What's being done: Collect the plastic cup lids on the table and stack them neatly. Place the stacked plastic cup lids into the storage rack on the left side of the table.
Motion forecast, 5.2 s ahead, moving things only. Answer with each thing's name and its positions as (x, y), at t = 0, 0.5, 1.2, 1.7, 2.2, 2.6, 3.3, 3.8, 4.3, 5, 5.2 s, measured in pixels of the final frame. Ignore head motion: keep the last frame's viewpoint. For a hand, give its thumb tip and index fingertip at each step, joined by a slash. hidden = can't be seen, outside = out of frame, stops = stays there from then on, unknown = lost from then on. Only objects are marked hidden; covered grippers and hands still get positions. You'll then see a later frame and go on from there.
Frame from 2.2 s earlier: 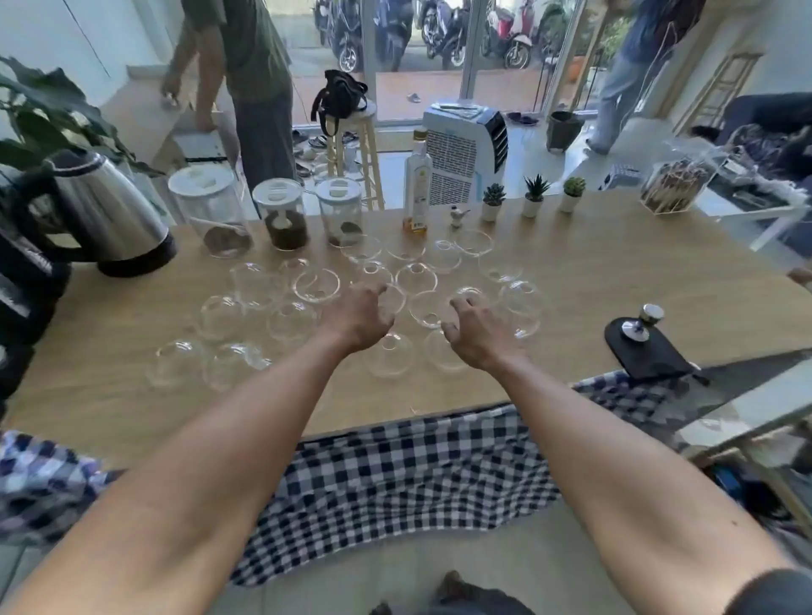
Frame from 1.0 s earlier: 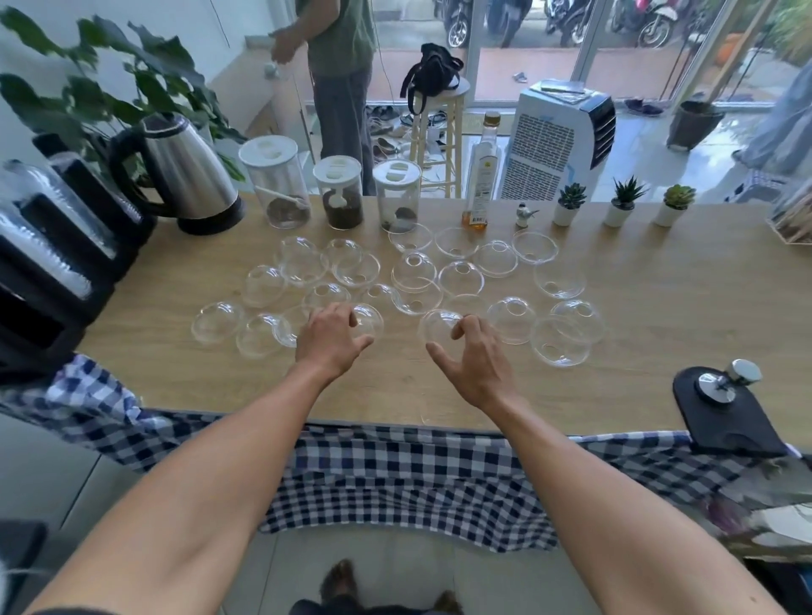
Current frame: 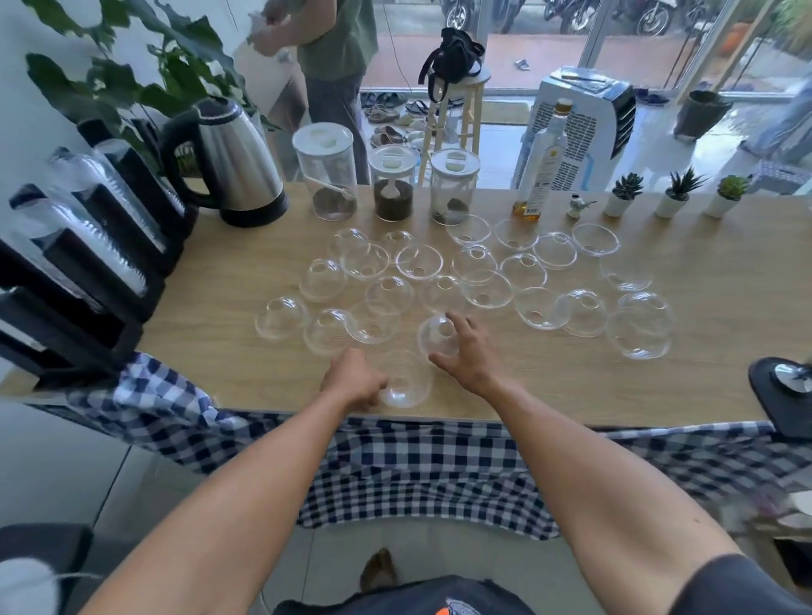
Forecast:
clear plastic dome lid: (440, 339) (440, 339) (440, 339) (440, 339) (449, 339) (450, 342) (414, 313) (227, 307) outside (59, 322) (81, 334)
clear plastic dome lid: (440, 336) (446, 340) (446, 340) (446, 340) (450, 339) (451, 341) (417, 314) (226, 309) outside (40, 322) (65, 334)
clear plastic dome lid: (440, 339) (440, 339) (440, 339) (440, 339) (450, 339) (450, 342) (415, 313) (226, 308) outside (44, 322) (68, 334)
clear plastic dome lid: (402, 379) (399, 290) (452, 335) (447, 338) (451, 337) (453, 340) (422, 314) (224, 311) outside (31, 322) (58, 334)
clear plastic dome lid: (542, 307) (542, 307) (552, 317) (478, 292) (451, 335) (452, 338) (419, 313) (224, 309) outside (35, 321) (61, 333)
left hand: (384, 380)/(374, 382) (420, 274)/(413, 263) (458, 353)/(466, 321) (421, 327)/(415, 321) (425, 328)/(414, 322) (428, 345)/(438, 328) (394, 317)/(392, 314) (177, 319)/(191, 313) outside (7, 315)/(6, 317) (34, 335)/(49, 337)
right hand: (432, 358)/(449, 314) (476, 336)/(486, 309) (544, 311)/(542, 308) (493, 310)/(485, 308) (483, 332)/(478, 336) (480, 342)/(469, 344) (446, 294)/(440, 306) (265, 287)/(265, 308) (4, 232)/(8, 248) (92, 316)/(69, 317) (113, 333)/(94, 335)

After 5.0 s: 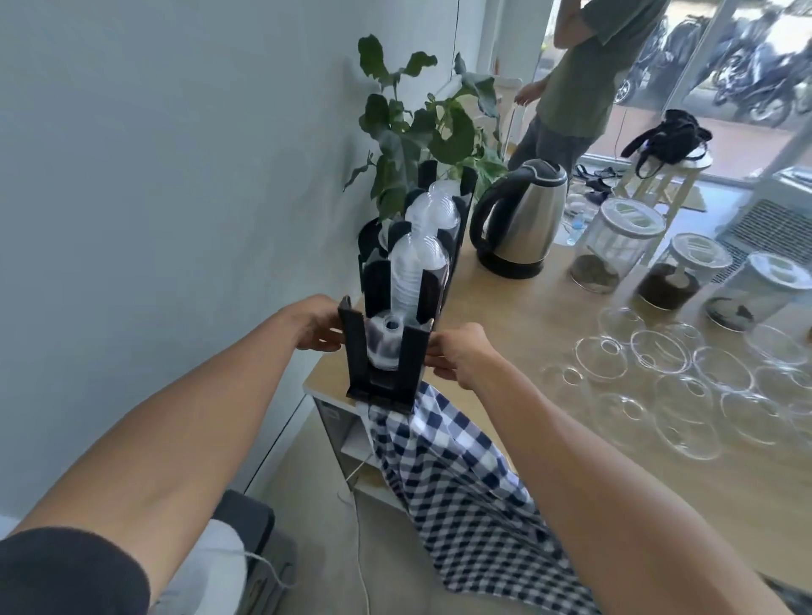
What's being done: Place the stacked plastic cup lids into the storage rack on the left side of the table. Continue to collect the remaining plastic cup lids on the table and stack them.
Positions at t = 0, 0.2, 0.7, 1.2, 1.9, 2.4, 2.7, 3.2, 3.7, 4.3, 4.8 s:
clear plastic dome lid: (387, 340) (389, 353) (389, 364) stops
clear plastic dome lid: (387, 340) (389, 353) (388, 362) (385, 364) hidden hidden hidden hidden hidden hidden hidden
clear plastic dome lid: (387, 340) (389, 353) (388, 362) (385, 364) hidden hidden hidden hidden hidden hidden hidden
clear plastic dome lid: (387, 340) (389, 353) (388, 362) (385, 364) hidden hidden hidden hidden hidden hidden hidden
clear plastic dome lid: (387, 339) (389, 351) (388, 361) (385, 363) hidden hidden hidden hidden hidden hidden hidden
clear plastic dome lid: (565, 384) (565, 384) (565, 384) (565, 384) (565, 384) (565, 384) (565, 384) (564, 381) (553, 354) (611, 368) (612, 373)
clear plastic dome lid: (622, 420) (622, 420) (622, 420) (622, 420) (622, 420) (622, 420) (622, 420) (624, 372) (598, 363) (612, 368) (612, 373)
clear plastic dome lid: (601, 358) (601, 358) (601, 358) (601, 358) (601, 358) (601, 358) (601, 358) (601, 358) (591, 366) (606, 368) (607, 373)
clear plastic dome lid: (688, 434) (688, 434) (688, 434) (688, 434) (688, 434) (688, 434) (688, 434) (688, 434) (688, 434) (714, 443) (695, 386)
left hand: (363, 326)/(362, 328) (369, 347)/(367, 349) (365, 356)/(360, 354) (335, 356)/(338, 354) (523, 478)/(495, 438) (614, 464)/(592, 416) (598, 424)/(591, 378) (579, 406)/(565, 390) (564, 371)/(543, 333) (622, 382)/(607, 338) (616, 361)/(594, 337)
right hand: (436, 349)/(425, 347) (438, 367)/(423, 364) (428, 370)/(429, 371) (452, 375)/(451, 363) (593, 492)/(594, 438) (671, 494)/(674, 448) (644, 452)/(649, 411) (616, 397)/(638, 391) (594, 375)/(617, 344) (662, 449)/(679, 433) (698, 389)/(691, 378)

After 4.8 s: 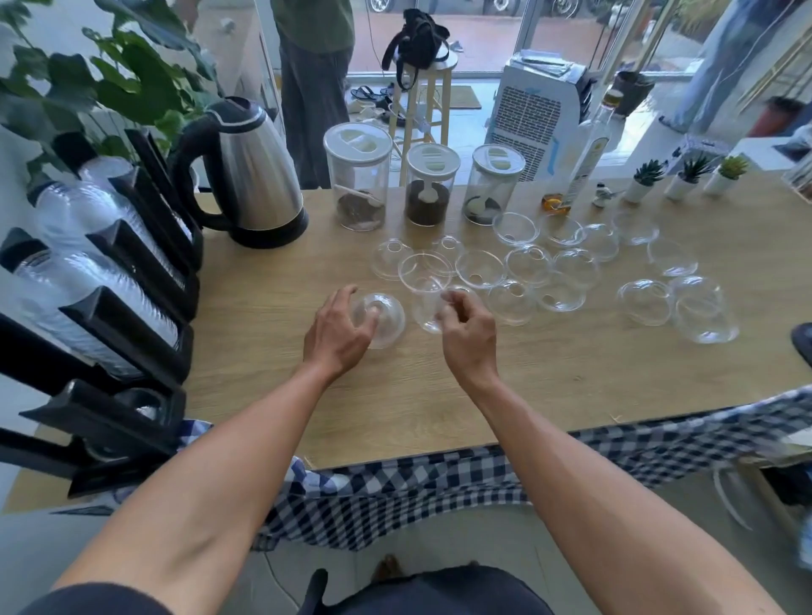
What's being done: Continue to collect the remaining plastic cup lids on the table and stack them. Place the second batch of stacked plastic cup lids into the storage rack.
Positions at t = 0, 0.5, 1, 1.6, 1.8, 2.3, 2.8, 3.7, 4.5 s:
clear plastic dome lid: (378, 321) (363, 320) (364, 313) (368, 320) (368, 320) (378, 317) (377, 317) (319, 340) outside
clear plastic dome lid: (378, 321) (363, 320) (364, 313) (368, 320) (368, 320) (378, 317) (377, 317) (319, 340) outside
clear plastic dome lid: (378, 321) (363, 320) (364, 314) (368, 320) (368, 320) (378, 317) (377, 317) (319, 340) outside
clear plastic dome lid: (439, 308) (374, 300) (364, 312) (368, 319) (368, 319) (377, 315) (377, 314) (319, 340) outside
clear plastic dome lid: (425, 273) (425, 273) (424, 271) (376, 287) (377, 303) (378, 302) (378, 312) (314, 333) outside
left hand: (377, 307)/(356, 288) (332, 293)/(345, 298) (363, 326)/(341, 295) (324, 297)/(351, 303) (330, 300)/(347, 309) (358, 294)/(361, 298) (366, 322)/(364, 310) (294, 345)/(282, 341) outside
right hand: (446, 308)/(437, 299) (401, 305)/(394, 302) (431, 294)/(422, 288) (393, 294)/(392, 292) (404, 314)/(406, 314) (395, 300)/(400, 291) (397, 328)/(388, 309) (357, 326)/(329, 322) (52, 318)/(44, 330)

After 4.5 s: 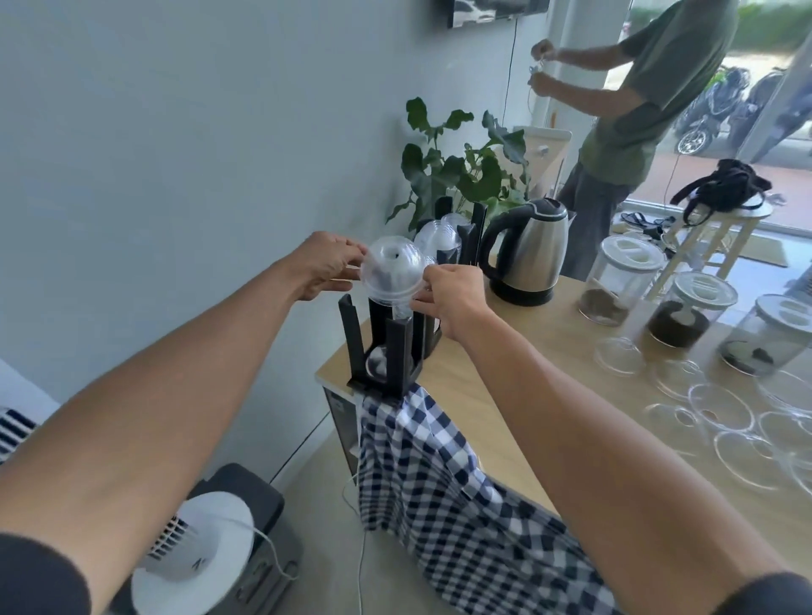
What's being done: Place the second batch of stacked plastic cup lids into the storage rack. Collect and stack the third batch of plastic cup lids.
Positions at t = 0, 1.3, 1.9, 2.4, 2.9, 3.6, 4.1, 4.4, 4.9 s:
clear plastic dome lid: (393, 269) (384, 352) (380, 352) hidden hidden hidden hidden hidden hidden
clear plastic dome lid: (393, 269) (384, 352) (380, 352) hidden hidden hidden hidden hidden hidden
clear plastic dome lid: (393, 269) (384, 352) (380, 352) hidden hidden hidden hidden hidden hidden
clear plastic dome lid: (393, 269) (385, 351) (380, 351) hidden hidden hidden hidden hidden hidden
clear plastic dome lid: (393, 268) (385, 349) (380, 349) hidden hidden hidden hidden hidden hidden
clear plastic dome lid: (675, 429) (675, 429) (675, 429) (675, 429) (675, 429) (675, 429) (654, 412) (639, 352) (629, 350)
clear plastic dome lid: (751, 459) (751, 459) (751, 459) (751, 459) (751, 459) (751, 459) (712, 453) (705, 372) (687, 345)
left hand: (365, 260)/(369, 259) (360, 346)/(365, 350) (336, 369)/(335, 353) (485, 472)/(461, 426) (684, 523)/(657, 458) (693, 454)/(691, 419) (669, 431)/(648, 413) (651, 367)/(630, 351) (646, 364)/(623, 333)
right hand: (427, 281)/(426, 284) (413, 359)/(419, 359) (430, 389)/(444, 376) (535, 487)/(554, 443) (726, 551)/(757, 511) (741, 470)/(773, 449) (706, 453)/(731, 458) (707, 375)/(729, 389) (681, 346)/(700, 356)

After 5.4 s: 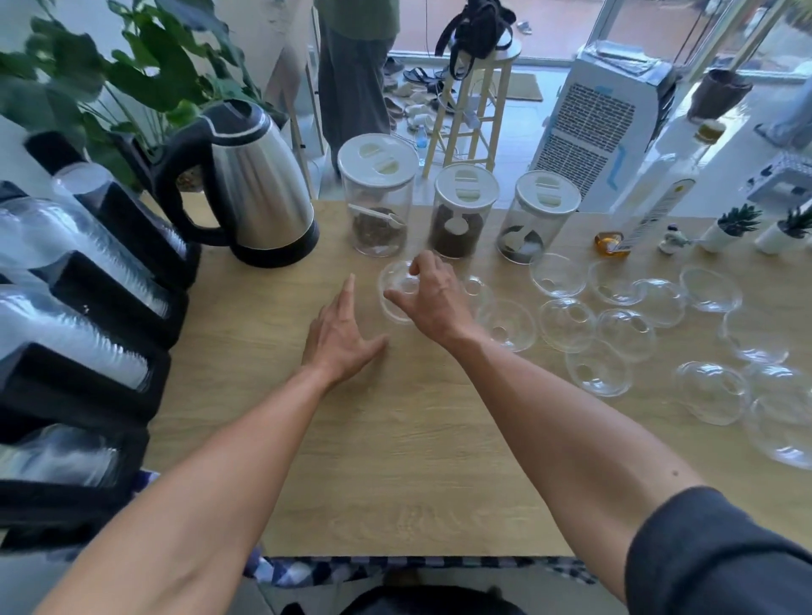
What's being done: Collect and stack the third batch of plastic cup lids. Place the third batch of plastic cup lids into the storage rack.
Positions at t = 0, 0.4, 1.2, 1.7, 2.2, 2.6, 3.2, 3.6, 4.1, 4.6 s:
clear plastic dome lid: (403, 294) (411, 299) (413, 300) (413, 300) (417, 296) (412, 301) (414, 304) (422, 335) (356, 437) outside
clear plastic dome lid: (403, 287) (411, 298) (413, 300) (413, 300) (417, 296) (412, 299) (414, 303) (422, 335) (356, 437) outside
clear plastic dome lid: (403, 295) (411, 300) (413, 302) (413, 302) (417, 298) (412, 302) (414, 306) (422, 335) (357, 437) outside
clear plastic dome lid: (467, 295) (470, 297) (477, 299) (418, 272) (415, 294) (411, 298) (414, 302) (420, 329) (355, 417) outside
clear plastic dome lid: (506, 326) (506, 326) (551, 304) (505, 283) (472, 275) (413, 291) (414, 299) (420, 328) (354, 415) outside
left hand: (387, 340)/(345, 276) (411, 325)/(386, 273) (486, 321)/(481, 269) (424, 295)/(398, 251) (428, 318)/(396, 263) (385, 297)/(371, 273) (395, 308)/(395, 297) (402, 335)/(398, 326) (318, 422)/(318, 414) outside
right hand: (389, 294)/(414, 277) (428, 291)/(447, 280) (563, 319)/(555, 311) (523, 303)/(522, 290) (495, 294)/(493, 285) (447, 300)/(442, 299) (434, 308)/(428, 307) (449, 333)/(440, 321) (402, 395)/(383, 393) (77, 436)/(75, 453)

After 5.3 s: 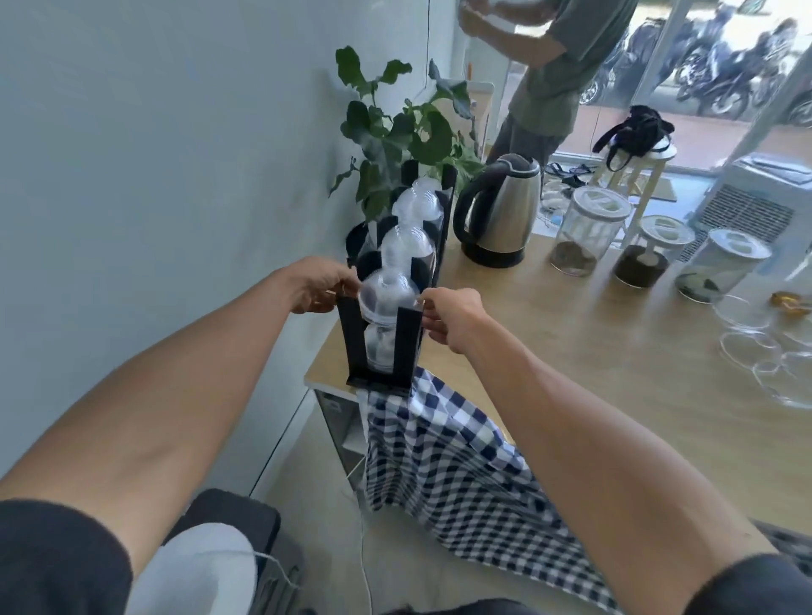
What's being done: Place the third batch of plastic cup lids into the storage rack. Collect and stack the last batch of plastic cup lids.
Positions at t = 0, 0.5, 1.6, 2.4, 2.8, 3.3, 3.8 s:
clear plastic dome lid: (387, 297) (382, 328) (390, 339) hidden hidden hidden hidden
clear plastic dome lid: (387, 297) (382, 328) (390, 339) hidden hidden hidden hidden
clear plastic dome lid: (387, 297) (382, 328) (390, 339) hidden hidden hidden hidden
clear plastic dome lid: (387, 297) (381, 326) (390, 338) hidden hidden hidden hidden
clear plastic dome lid: (387, 295) (381, 324) (390, 335) hidden hidden hidden hidden
clear plastic dome lid: (789, 385) (789, 385) (789, 385) (789, 385) (789, 385) (796, 390) outside
left hand: (364, 293)/(358, 291) (361, 323)/(358, 328) (450, 260)/(415, 230) outside/(791, 350) outside (803, 411)/(797, 409) outside
right hand: (423, 306)/(426, 302) (419, 328)/(418, 328) (514, 280)/(531, 255) outside outside outside outside

